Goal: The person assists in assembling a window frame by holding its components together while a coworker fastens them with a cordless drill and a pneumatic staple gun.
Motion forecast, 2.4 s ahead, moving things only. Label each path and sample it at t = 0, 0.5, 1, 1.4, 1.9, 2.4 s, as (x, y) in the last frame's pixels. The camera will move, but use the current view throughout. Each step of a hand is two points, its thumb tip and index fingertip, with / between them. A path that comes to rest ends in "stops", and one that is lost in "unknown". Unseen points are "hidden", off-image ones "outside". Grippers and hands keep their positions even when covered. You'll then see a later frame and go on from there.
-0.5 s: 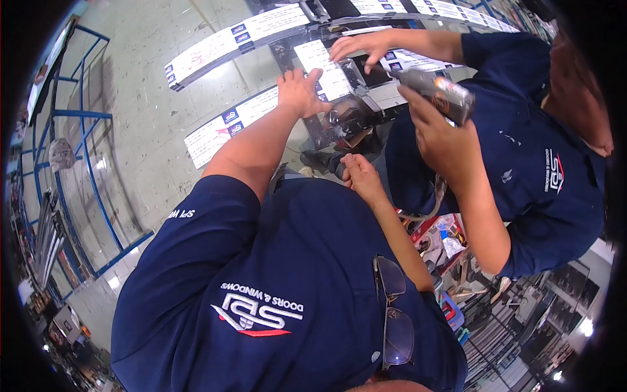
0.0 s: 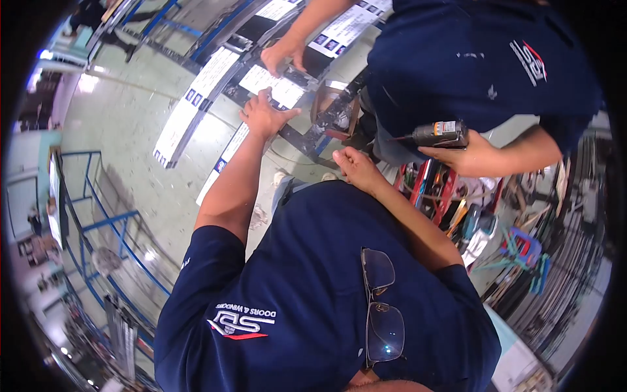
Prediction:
short profile piece with white printed film: (271, 86) (267, 88) (308, 159) (382, 192) (463, 266) (464, 253)
left hand: (295, 111)/(267, 89) (253, 79)/(252, 82) (292, 143)/(293, 136) (376, 190)/(382, 182) (383, 221)/(379, 208) (308, 196)/(297, 183)
right hand: (333, 154)/(336, 163) (337, 188)/(335, 195) (322, 210)/(359, 187) (374, 228)/(408, 202) (454, 277)/(458, 274) (464, 257)/(468, 256)

